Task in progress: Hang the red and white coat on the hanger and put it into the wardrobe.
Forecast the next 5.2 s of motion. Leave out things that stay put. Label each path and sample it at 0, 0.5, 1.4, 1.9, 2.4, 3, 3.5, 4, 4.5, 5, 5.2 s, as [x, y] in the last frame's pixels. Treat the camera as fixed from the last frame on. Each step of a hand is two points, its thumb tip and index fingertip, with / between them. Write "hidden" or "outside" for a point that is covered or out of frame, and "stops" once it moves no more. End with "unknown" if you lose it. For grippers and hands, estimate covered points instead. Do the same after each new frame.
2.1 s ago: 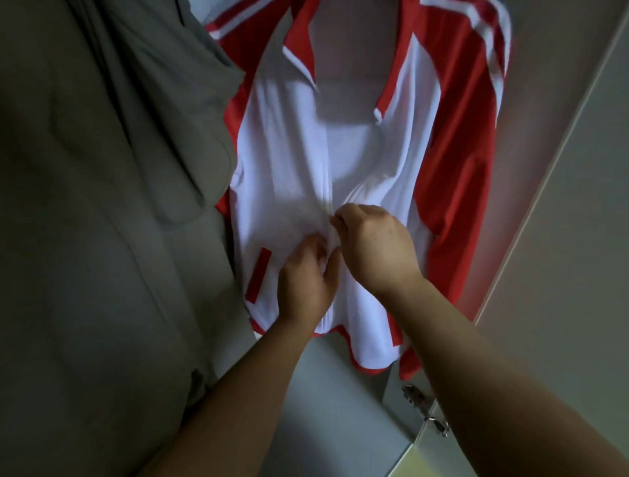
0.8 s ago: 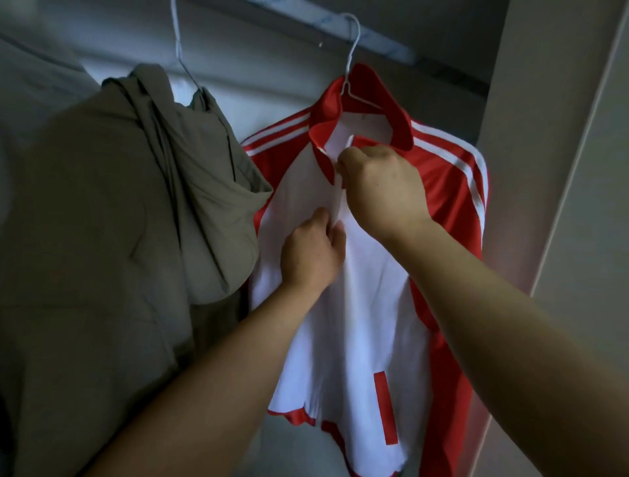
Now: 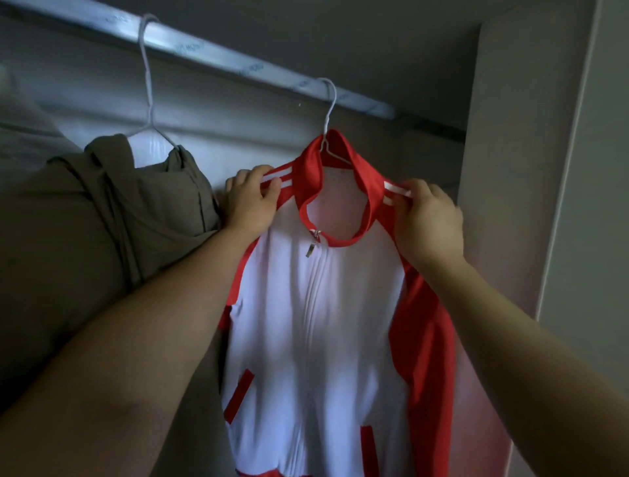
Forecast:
red and white jacket: [334, 315] [344, 306] [329, 310] [337, 310] [334, 307] [336, 313] [338, 317] [341, 310] [319, 285] [323, 269] [354, 330]
white wire hanger: [325, 138] [325, 136] [324, 139] [324, 138] [325, 139] [326, 139] [321, 134] [328, 118] [303, 62] outside outside
left hand: [273, 180]/[270, 172] [266, 170]/[270, 192] [277, 145]/[277, 158] [280, 147]/[277, 178] [223, 190]/[233, 206] [208, 199]/[187, 187] [299, 127]/[305, 151] [331, 130]/[319, 150] [294, 127]/[285, 143] [286, 82]/[267, 117] [508, 27]/[507, 57]
right hand: [403, 195]/[405, 185] [377, 155]/[382, 162] [375, 169]/[382, 188] [412, 185]/[426, 192] [409, 186]/[404, 187] [413, 187]/[418, 194] [383, 187]/[393, 208] [378, 199]/[384, 211] [350, 204]/[348, 191] [439, 72]/[445, 112] outside

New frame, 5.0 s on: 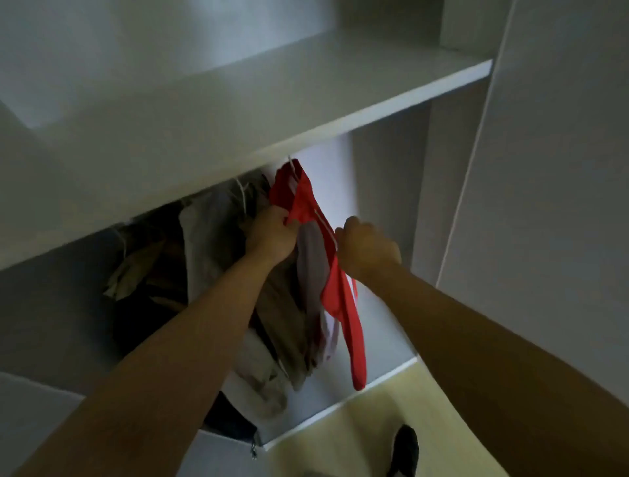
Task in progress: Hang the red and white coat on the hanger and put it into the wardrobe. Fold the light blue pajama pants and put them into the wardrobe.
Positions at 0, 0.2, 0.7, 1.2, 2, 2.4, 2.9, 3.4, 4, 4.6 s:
red and white jacket: [322, 266] [324, 298] [324, 298] hidden hidden hidden hidden hidden hidden hidden
left hand: [294, 220]/[291, 227] [332, 275]/[334, 277] outside unknown
right hand: [341, 234]/[348, 239] [376, 274]/[373, 289] outside unknown

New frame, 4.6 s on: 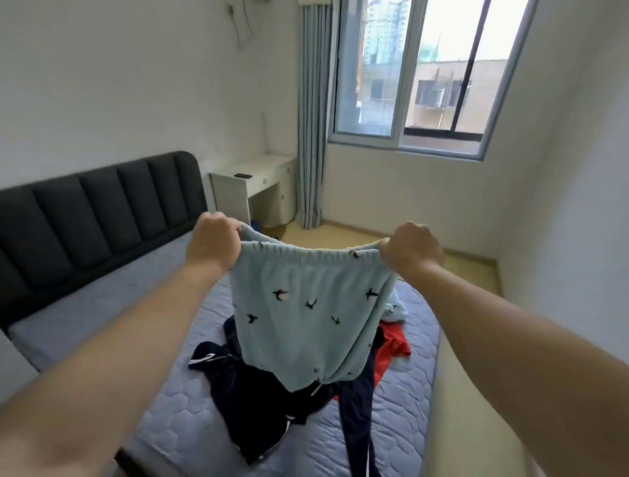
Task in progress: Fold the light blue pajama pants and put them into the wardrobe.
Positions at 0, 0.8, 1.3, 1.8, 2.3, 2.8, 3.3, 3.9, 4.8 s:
light blue pajama pants: [310, 310] [341, 303] [359, 304] [355, 303] [336, 299] [350, 270] [381, 269] [375, 265] [366, 265]
left hand: [224, 229]/[234, 228] [288, 203]/[265, 217] [349, 170]/[339, 175] [344, 180]/[367, 167] [366, 122]/[355, 126] [291, 67]/[286, 80] [296, 125]/[285, 128] [287, 100]/[298, 106] [313, 123]/[309, 115]
right hand: [392, 242]/[397, 251] [414, 167]/[442, 162] [394, 145]/[407, 146] [387, 171]/[382, 164] [369, 259]/[379, 262] [458, 178]/[451, 172] [501, 116]/[501, 120] [525, 137]/[506, 150] [492, 176]/[467, 154]

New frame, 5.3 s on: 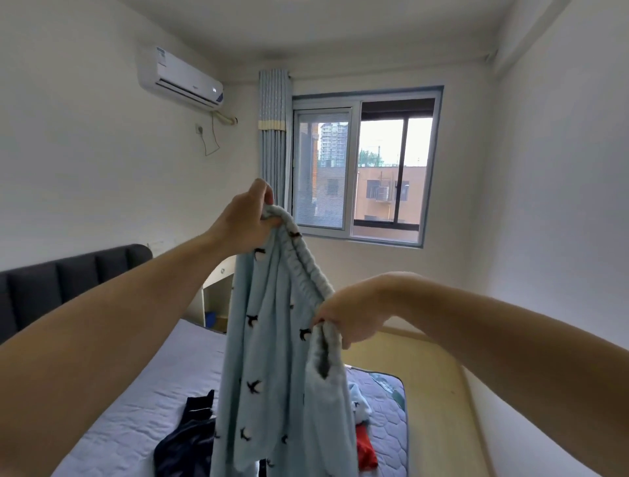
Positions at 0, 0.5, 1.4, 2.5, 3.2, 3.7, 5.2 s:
light blue pajama pants: [285, 369] [281, 373] [322, 355] [316, 333] [374, 323] [387, 267] outside
left hand: [279, 221]/[266, 203] [286, 222]/[285, 216] [293, 262]/[294, 249] [296, 214]/[300, 216] [353, 257]/[350, 254] [360, 233]/[355, 225] outside
right hand: [344, 330]/[329, 336] [285, 320]/[303, 319] [329, 271]/[351, 260] [347, 223]/[350, 226] [387, 261]/[392, 257] [397, 231]/[399, 225] outside

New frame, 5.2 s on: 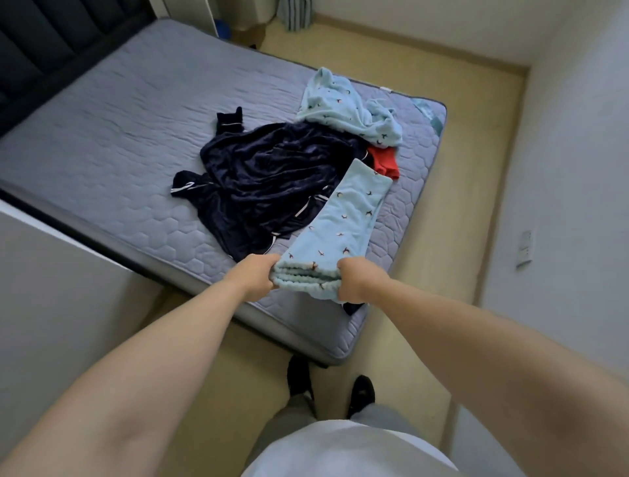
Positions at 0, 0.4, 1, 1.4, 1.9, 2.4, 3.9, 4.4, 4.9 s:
light blue pajama pants: [336, 231] [314, 275] [281, 332] [301, 296] [328, 247] [339, 242] [335, 252] [329, 256] [318, 262]
left hand: [277, 284]/[278, 277] [257, 332]/[260, 321] [211, 389]/[220, 384] [252, 320]/[258, 316] [315, 220]/[314, 215] [338, 203]/[337, 203] [353, 258]/[324, 236] [342, 258]/[314, 245] [304, 239]/[318, 245]
right hand: [346, 293]/[348, 283] [327, 348]/[328, 341] [277, 424]/[289, 407] [310, 341]/[317, 327] [356, 234]/[354, 228] [367, 216]/[364, 213] [350, 223]/[350, 218] [346, 225]/[344, 220] [331, 258]/[326, 246]

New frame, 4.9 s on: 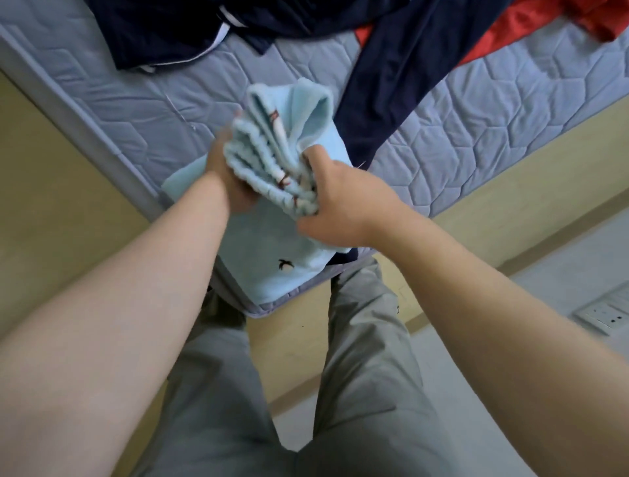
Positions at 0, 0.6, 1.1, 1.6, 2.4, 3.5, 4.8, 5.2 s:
light blue pajama pants: [270, 202] [251, 207] [240, 213] [240, 210] hidden hidden hidden hidden
left hand: [260, 121]/[305, 140] [213, 189]/[203, 200] [203, 212]/[196, 214] [207, 209]/[226, 228] unknown
right hand: [304, 215]/[311, 175] [220, 287]/[223, 225] [263, 180]/[287, 160] [252, 171]/[275, 186] unknown

